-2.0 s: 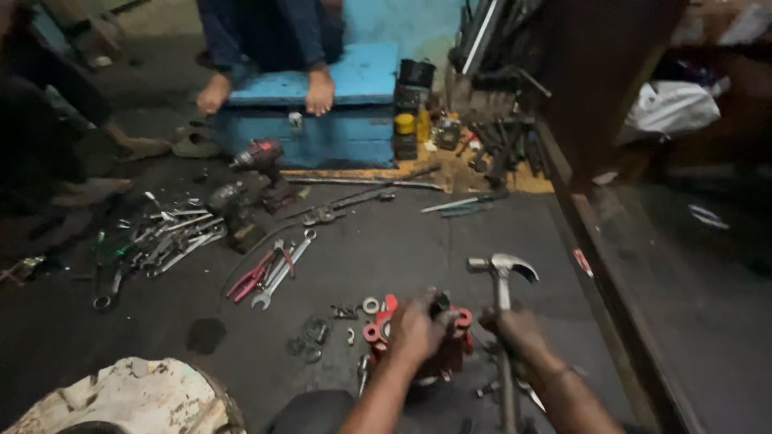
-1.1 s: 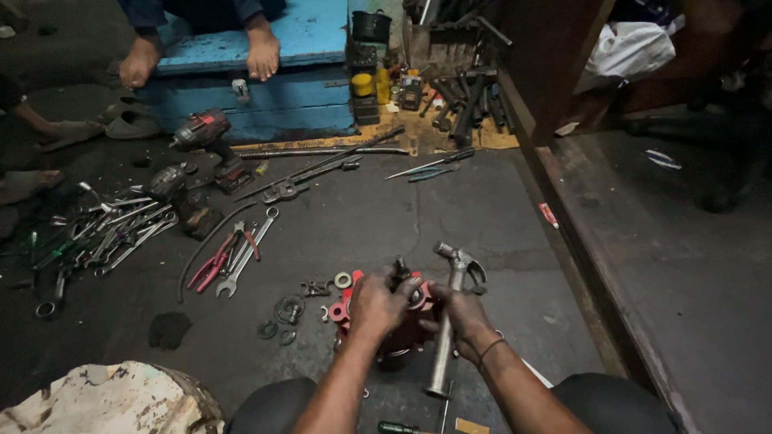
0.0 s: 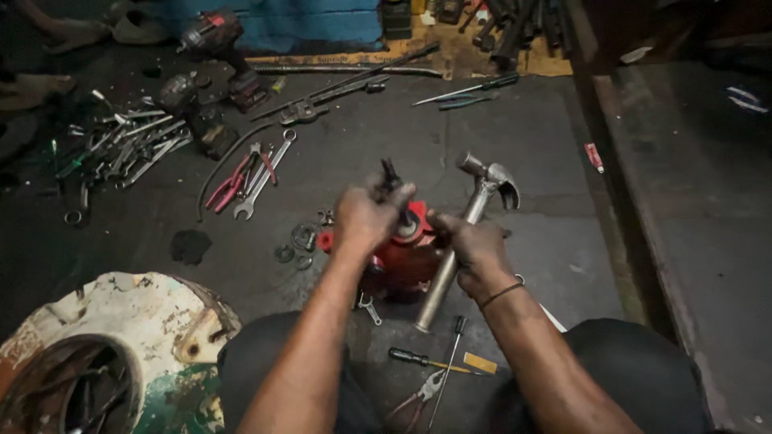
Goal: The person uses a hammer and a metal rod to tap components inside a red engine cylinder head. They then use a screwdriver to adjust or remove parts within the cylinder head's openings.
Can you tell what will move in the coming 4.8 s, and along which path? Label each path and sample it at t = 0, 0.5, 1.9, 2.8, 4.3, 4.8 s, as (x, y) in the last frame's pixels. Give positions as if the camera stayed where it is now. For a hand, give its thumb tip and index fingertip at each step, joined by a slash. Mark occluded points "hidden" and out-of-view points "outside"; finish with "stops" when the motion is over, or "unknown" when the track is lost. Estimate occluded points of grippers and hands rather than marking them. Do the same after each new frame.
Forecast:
steel claw hammer: (463, 234) (465, 241) (489, 159) (578, 31) (483, 88) (500, 146)
short dark metal rod: (394, 187) (407, 201) (417, 211) (412, 204) (408, 210) (405, 210)
left hand: (414, 190)/(395, 189) (427, 207)/(407, 196) (431, 220)/(417, 211) (426, 218)/(414, 211) (422, 221)/(412, 214) (420, 223)/(409, 215)
right hand: (434, 215)/(435, 221) (438, 222)/(438, 229) (469, 189)/(494, 157) (530, 78)/(561, 34) (503, 120)/(498, 85) (500, 170)/(485, 134)

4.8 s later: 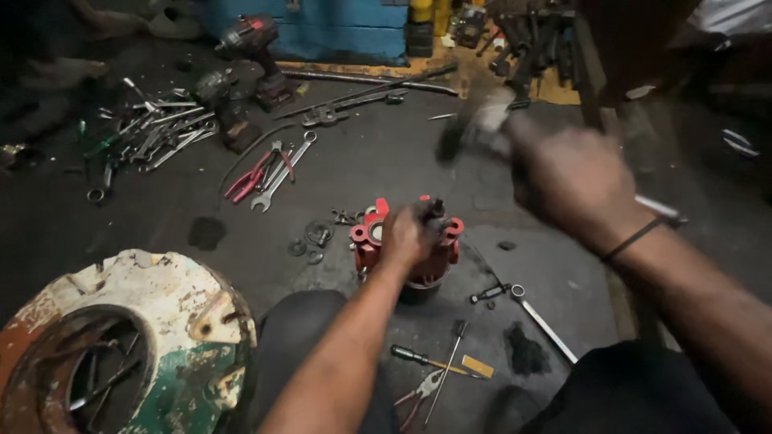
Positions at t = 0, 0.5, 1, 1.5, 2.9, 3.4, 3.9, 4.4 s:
steel claw hammer: (537, 157) (530, 154) (531, 199) (531, 205) (573, 226) (464, 251) (478, 253) (504, 251)
short dark metal rod: (433, 211) (433, 211) (430, 220) (433, 216) (396, 188) (382, 200) (362, 200) (361, 211)
red engine cylinder head: (407, 244) (407, 245) (404, 251) (408, 247) (413, 242) (403, 254) (413, 247) (431, 238)
left hand: (446, 224)/(435, 216) (445, 221)/(434, 211) (444, 223)/(434, 216) (445, 222)/(437, 207) (411, 193)/(398, 189) (398, 200)/(398, 202) (365, 190)/(368, 207) (357, 195)/(369, 208)
right hand: (535, 178)/(524, 145) (526, 169)/(524, 146) (519, 198)/(505, 185) (516, 201)/(505, 186) (542, 223)/(558, 217) (437, 233)/(440, 247) (448, 222)/(448, 229) (484, 210)/(482, 222)

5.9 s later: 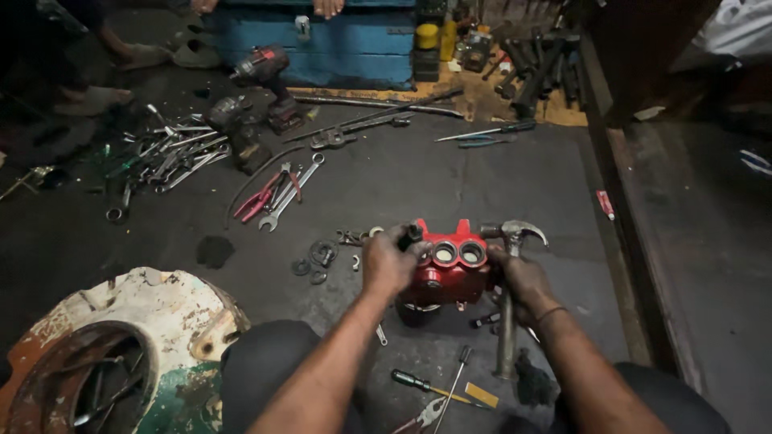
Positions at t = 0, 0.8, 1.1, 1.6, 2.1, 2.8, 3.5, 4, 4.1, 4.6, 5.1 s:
steel claw hammer: (509, 287) (490, 234) (487, 142) (500, 160) (499, 181) (495, 385) outside stops
short dark metal rod: (410, 236) (413, 236) (413, 237) (412, 237) (409, 246) (392, 230) (378, 249) (364, 219) (360, 227) (363, 241) (369, 241)
red engine cylinder head: (443, 268) (440, 267) (439, 266) (438, 265) (438, 270) (446, 274) (440, 270) (441, 234) (430, 239) (413, 253) (419, 252)
left hand: (429, 243)/(415, 230) (427, 243)/(415, 232) (423, 246)/(414, 233) (423, 250)/(413, 236) (419, 253)/(405, 244) (399, 228)/(392, 231) (404, 243)/(387, 250) (391, 214)/(377, 224) (391, 218)/(366, 230) (388, 244)/(375, 251) (387, 252)/(380, 255)
right hand: (492, 249)/(485, 259) (447, 221)/(441, 207) (469, 166)/(482, 161) (482, 172)/(494, 142) (473, 186)/(475, 169) (492, 347)/(491, 350) (480, 288)/(478, 281) (484, 205)/(502, 207) (470, 209)/(479, 220) (445, 222)/(450, 227) (453, 237)/(455, 232)

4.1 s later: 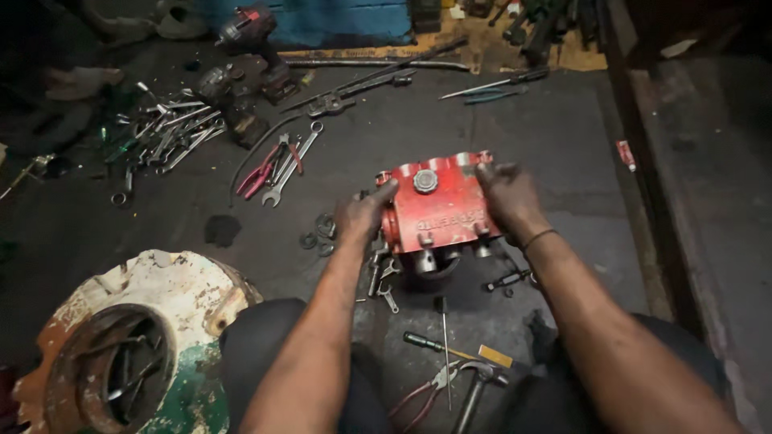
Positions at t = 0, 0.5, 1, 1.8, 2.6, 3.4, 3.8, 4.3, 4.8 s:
short dark metal rod: (363, 197) (369, 210) (375, 210) hidden hidden hidden hidden hidden hidden
red engine cylinder head: (435, 205) (419, 220) (426, 219) (424, 223) (422, 221) (422, 219) (423, 218) (413, 222) (424, 218)
left hand: (395, 185)/(370, 198) (394, 213)/(382, 220) (394, 220)/(387, 223) (396, 230)/(378, 220) (393, 232)/(379, 220) (393, 231)/(379, 219) (392, 229)/(378, 218) (394, 230)/(382, 218) (394, 229)/(385, 222)
right hand: (478, 170)/(489, 181) (453, 185)/(459, 190) (462, 201)/(465, 195) (451, 265)/(444, 269) (440, 246)/(425, 262) (434, 239)/(422, 253) (433, 241)/(421, 255) (438, 229)/(450, 224) (455, 233)/(472, 217)

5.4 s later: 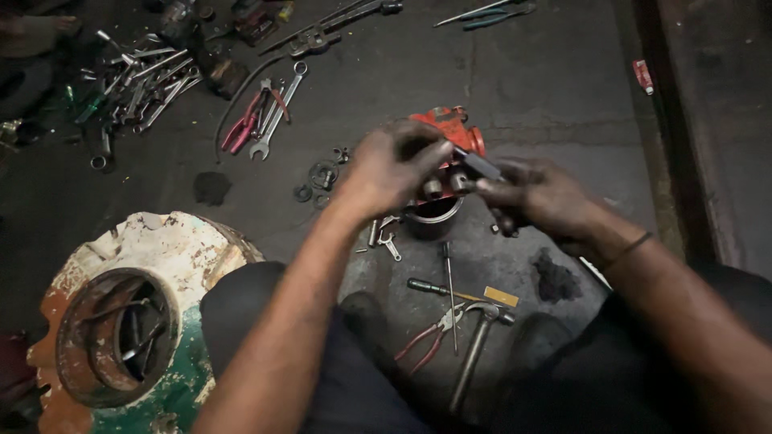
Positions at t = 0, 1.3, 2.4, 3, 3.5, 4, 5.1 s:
short dark metal rod: (478, 165) (496, 285) (492, 275) (475, 284) stops
left hand: (449, 143)/(447, 135) (354, 200)/(339, 171) (354, 199)/(356, 177) (379, 194)/(385, 182) (385, 149)/(371, 144) (348, 99)/(347, 118) (388, 161)/(368, 159)
right hand: (478, 186)/(471, 184) (494, 292)/(505, 294) (505, 287)/(508, 283) (531, 203)/(539, 187) (507, 171)/(518, 147) (499, 115)/(510, 100) (470, 231)/(486, 229)

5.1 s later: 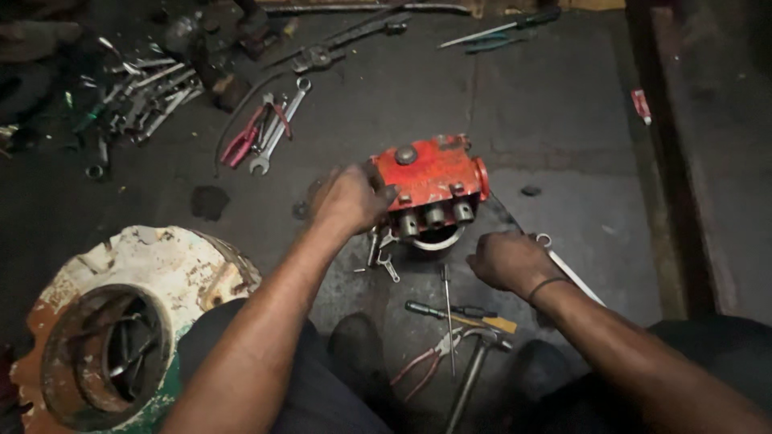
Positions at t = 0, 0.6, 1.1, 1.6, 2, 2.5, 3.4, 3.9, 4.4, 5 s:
long black-handled screwdriver: (449, 315) (453, 311) (453, 308) (456, 301) (569, 189) (550, 158) (565, 143) (561, 146) (517, 145) (516, 148)
left hand: (395, 191)/(375, 186) (393, 191)/(376, 182) (390, 200)/(373, 189) (393, 204)/(377, 191) (435, 221)/(419, 157) (437, 221)/(423, 152) (444, 223)/(424, 148) (438, 223)/(423, 150) (468, 217)/(419, 146) (456, 226)/(423, 146)
right hand: (474, 259)/(489, 257) (449, 349)/(453, 345) (445, 343)/(448, 336) (453, 285)/(446, 292) (531, 197)/(518, 200) (517, 170)/(509, 170) (542, 143)/(530, 161) (537, 144)/(539, 151) (525, 134)/(546, 102) (507, 95)/(536, 88)

